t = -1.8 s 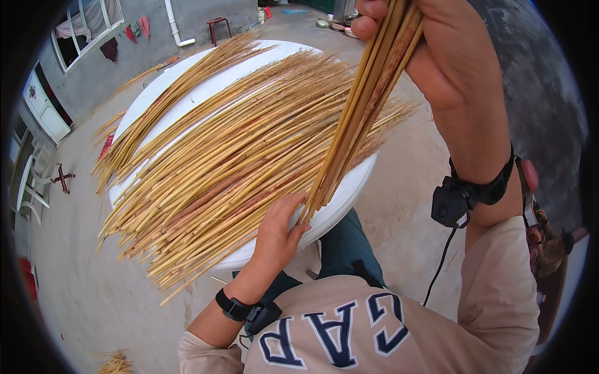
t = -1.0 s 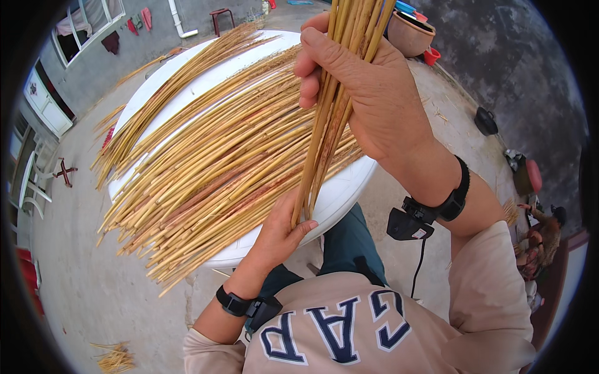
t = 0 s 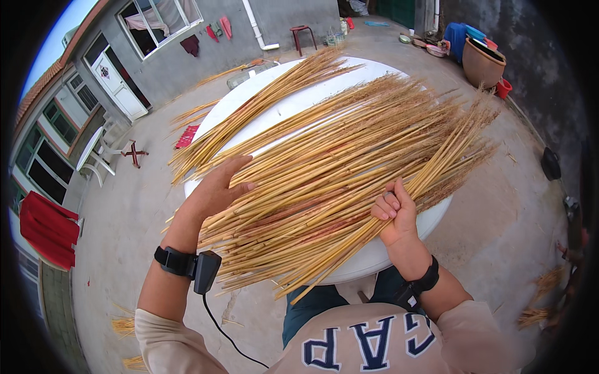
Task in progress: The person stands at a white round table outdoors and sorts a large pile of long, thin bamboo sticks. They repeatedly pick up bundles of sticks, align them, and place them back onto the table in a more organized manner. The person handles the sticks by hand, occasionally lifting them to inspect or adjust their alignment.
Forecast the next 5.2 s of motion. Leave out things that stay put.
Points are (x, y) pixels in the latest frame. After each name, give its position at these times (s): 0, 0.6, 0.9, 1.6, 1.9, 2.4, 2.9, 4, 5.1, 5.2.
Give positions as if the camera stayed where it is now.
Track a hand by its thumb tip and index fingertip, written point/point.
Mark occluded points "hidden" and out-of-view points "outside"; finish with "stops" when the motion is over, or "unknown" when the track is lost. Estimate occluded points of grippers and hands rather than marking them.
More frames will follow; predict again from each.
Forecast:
bundle of bamboo sticks: (412, 190) (407, 182) (406, 179) (408, 176) (407, 176) (407, 177) (406, 177) (404, 182) (400, 185) (398, 185)
thin bamboo stick: hidden hidden (305, 117) (307, 114) (306, 114) (305, 116) (310, 91) (360, 163) hidden hidden
left hand: (257, 186)/(252, 159) (279, 155)/(281, 140) (279, 143)/(282, 135) (282, 129)/(282, 129) (280, 131)/(280, 130) (283, 132)/(282, 132) (278, 120)/(279, 117) (342, 170)/(335, 169) (265, 135)/(267, 125) (264, 137)/(265, 127)
right hand: (403, 178)/(393, 187) (388, 187)/(375, 198) (386, 189)/(374, 200) (384, 191)/(372, 201) (384, 190)/(372, 201) (383, 191)/(373, 200) (382, 191)/(373, 200) (375, 189)/(366, 192) (374, 195)/(364, 193) (373, 194)/(363, 194)

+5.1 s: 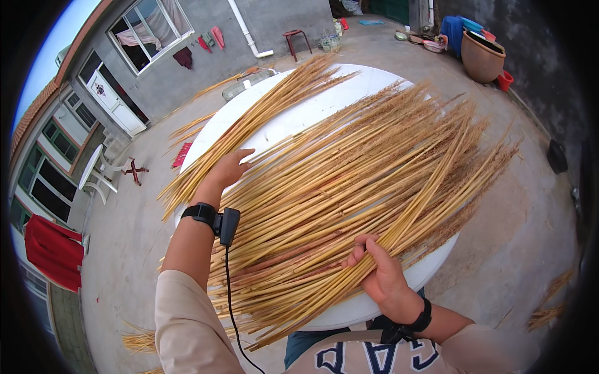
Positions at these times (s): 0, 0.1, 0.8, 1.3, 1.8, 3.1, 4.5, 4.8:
bundle of bamboo sticks: (401, 229) (398, 229) (400, 227) (402, 225) (400, 228) (385, 230) (391, 233) (398, 231)
thin bamboo stick: hidden hidden hidden (306, 140) (297, 143) (342, 201) hidden hidden
left hand: (252, 166)/(254, 153) (252, 167)/(252, 154) (258, 160)/(261, 145) (275, 154)/(282, 144) (268, 167)/(264, 162) (303, 227)/(310, 219) (271, 213)/(274, 199) (273, 186)/(266, 170)
right hand: (370, 241)/(359, 239) (368, 241)/(358, 240) (368, 242)/(358, 240) (367, 245)/(357, 244) (369, 242)/(358, 243) (356, 237)/(346, 231) (369, 232)/(361, 234) (375, 232)/(364, 239)

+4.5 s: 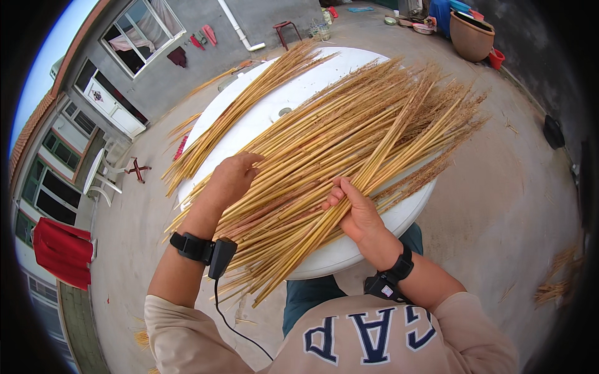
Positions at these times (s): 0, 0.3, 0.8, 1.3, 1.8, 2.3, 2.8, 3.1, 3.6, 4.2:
bundle of bamboo sticks: (365, 180) (370, 176) (369, 178) (371, 177) (372, 176) (372, 175) (352, 184) (346, 189) (360, 179) (362, 179)
pair of thin bamboo sticks: hidden hidden (275, 125) (280, 125) (274, 121) (272, 102) (347, 173) hidden hidden hidden
left hand: (259, 170)/(261, 159) (263, 154)/(257, 142) (255, 148)/(257, 138) (257, 148)/(255, 142) (249, 141)/(247, 140) (246, 129)/(247, 125) (308, 212)/(329, 187) (306, 220)/(311, 202) (268, 172)/(268, 159) (266, 160)/(268, 151)

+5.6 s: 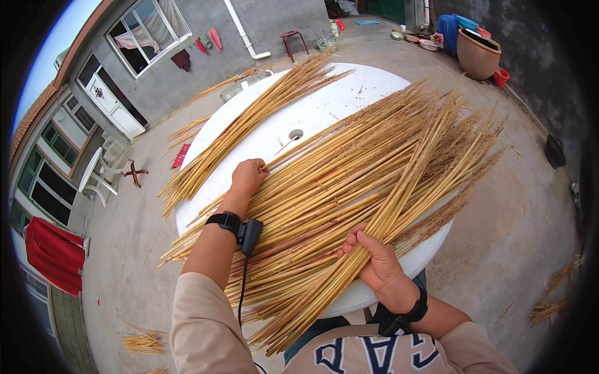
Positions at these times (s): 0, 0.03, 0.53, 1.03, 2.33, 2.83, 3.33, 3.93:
thin bamboo stick: hidden hidden hidden hidden hidden (288, 153) (291, 153) (340, 154)
left hand: (267, 174)/(266, 170) (267, 174)/(265, 170) (268, 171)/(264, 168) (256, 171)/(254, 171) (260, 173)/(255, 171) (256, 174)/(251, 167) (255, 170)/(252, 165) (318, 212)/(322, 194)
right hand: (360, 233)/(359, 228) (360, 233)/(359, 228) (360, 234)/(357, 229) (358, 232)/(354, 227) (357, 232)/(354, 227) (356, 228)/(352, 224) (356, 231)/(352, 227) (353, 230)/(342, 217)

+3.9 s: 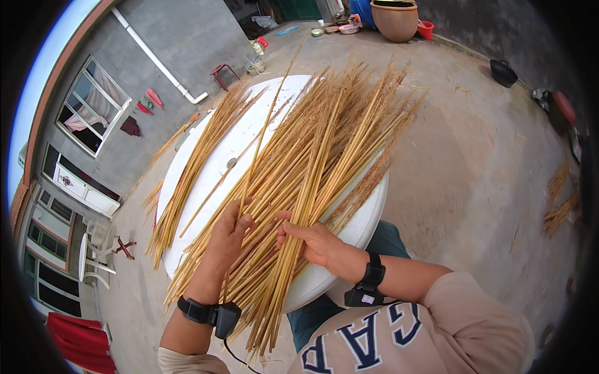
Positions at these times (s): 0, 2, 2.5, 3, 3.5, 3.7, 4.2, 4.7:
bundle of bamboo sticks: (307, 201) (280, 112) (272, 122) (259, 129) (262, 141) (199, 169) (181, 166) (188, 175)
left hand: (252, 219)/(252, 205) (317, 241)/(284, 186) (302, 227)/(281, 194) (318, 230)/(304, 203) (271, 242)/(261, 222) (207, 230)/(201, 220) (170, 225)/(161, 220) (182, 234)/(169, 225)
right hand: (286, 224)/(278, 217) (44, 167)/(72, 128) (147, 177)/(166, 163) (210, 215)/(216, 195) (215, 180)/(218, 175) (231, 206)/(229, 197) (271, 246)/(262, 235) (276, 244)/(267, 236)

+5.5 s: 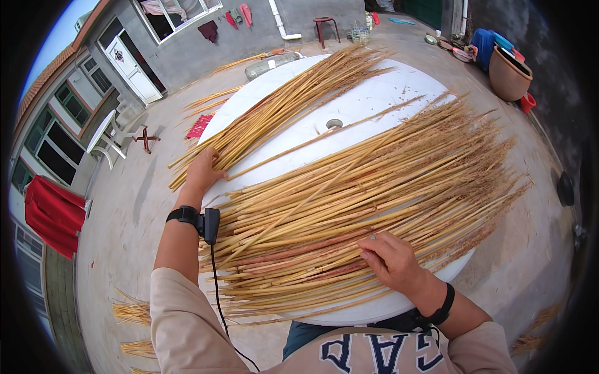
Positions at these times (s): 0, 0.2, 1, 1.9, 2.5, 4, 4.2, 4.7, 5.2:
large pile of bamboo sticks: (356, 210) (356, 210) (356, 210) (341, 217) (354, 202) (352, 208) (352, 208) (375, 199) (380, 197)
thin bamboo stick with brown tip: (323, 136) (323, 136) (294, 76) (429, 197) (478, 212) (404, 264) (398, 263) (395, 266) (394, 266)
left hand: (225, 176)/(217, 156) (230, 160)/(225, 153) (237, 161)/(234, 160) (366, 316)/(385, 288) (341, 283)/(364, 263) (347, 311)/(361, 288) (331, 306)/(347, 284) (350, 239)/(344, 204) (336, 234)/(337, 199)
right hand: (367, 254)/(364, 244) (367, 255)/(364, 245) (367, 247)/(367, 235) (442, 200)/(431, 197) (529, 210)/(517, 204) (414, 254)/(395, 252) (420, 251)/(398, 251) (420, 254)/(391, 252) (417, 254)/(391, 249)

